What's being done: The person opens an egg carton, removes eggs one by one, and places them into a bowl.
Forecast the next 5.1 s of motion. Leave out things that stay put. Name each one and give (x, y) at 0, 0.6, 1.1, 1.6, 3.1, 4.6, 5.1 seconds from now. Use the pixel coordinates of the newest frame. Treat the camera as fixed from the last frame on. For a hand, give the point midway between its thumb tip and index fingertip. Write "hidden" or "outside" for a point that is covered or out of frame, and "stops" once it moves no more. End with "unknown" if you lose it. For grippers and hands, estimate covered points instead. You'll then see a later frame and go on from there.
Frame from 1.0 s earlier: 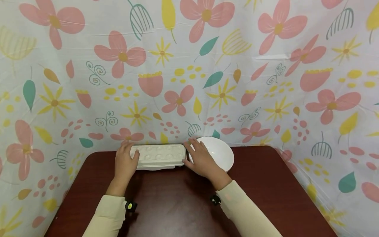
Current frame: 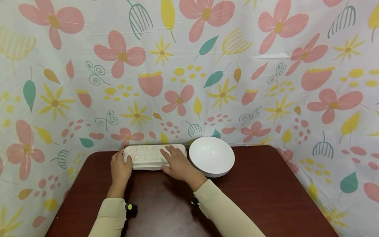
right hand: (167, 159) (153, 166) (147, 164) (145, 164) (144, 159) stops

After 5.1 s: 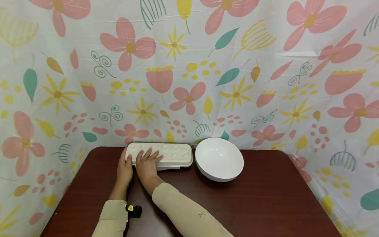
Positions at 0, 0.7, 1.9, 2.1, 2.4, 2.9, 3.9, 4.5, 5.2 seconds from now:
right hand: (147, 158) (146, 158) (147, 159) (148, 161) (150, 163) (160, 165) (173, 159) stops

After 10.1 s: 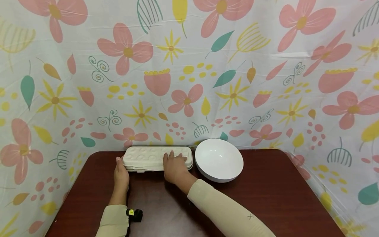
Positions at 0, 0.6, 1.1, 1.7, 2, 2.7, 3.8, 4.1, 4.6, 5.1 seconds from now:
left hand: (128, 156) (126, 157) (127, 158) (134, 158) (135, 161) (134, 162) stops
right hand: (171, 162) (173, 160) (173, 158) (174, 153) (176, 150) (176, 139) (178, 134) stops

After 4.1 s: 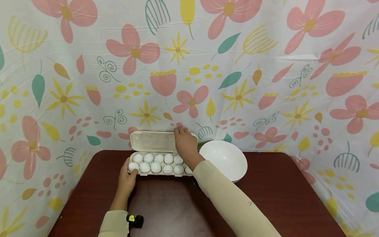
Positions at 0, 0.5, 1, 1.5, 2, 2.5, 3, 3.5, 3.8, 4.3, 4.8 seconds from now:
right hand: (183, 133) (182, 133) (182, 134) (182, 135) (181, 139) (179, 141) (179, 144) (178, 148) (180, 151) (183, 156) (189, 156)

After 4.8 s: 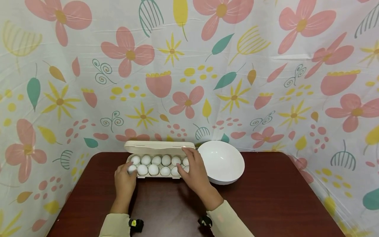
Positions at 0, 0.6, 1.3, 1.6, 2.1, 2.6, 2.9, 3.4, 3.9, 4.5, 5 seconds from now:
white egg: (132, 169) (132, 164) (141, 160) (146, 161) (156, 164) (163, 167) (167, 169) (173, 172) (174, 173) (178, 170) (187, 164)
left hand: (140, 167) (140, 162) (148, 157) (153, 157) (162, 159) (169, 161) (175, 165) (179, 167) (181, 167) (181, 166) (173, 163)
right hand: (186, 156) (188, 157) (189, 160) (187, 161) (185, 165) (181, 168) (179, 170) (178, 173) (179, 173) (183, 171) (190, 165)

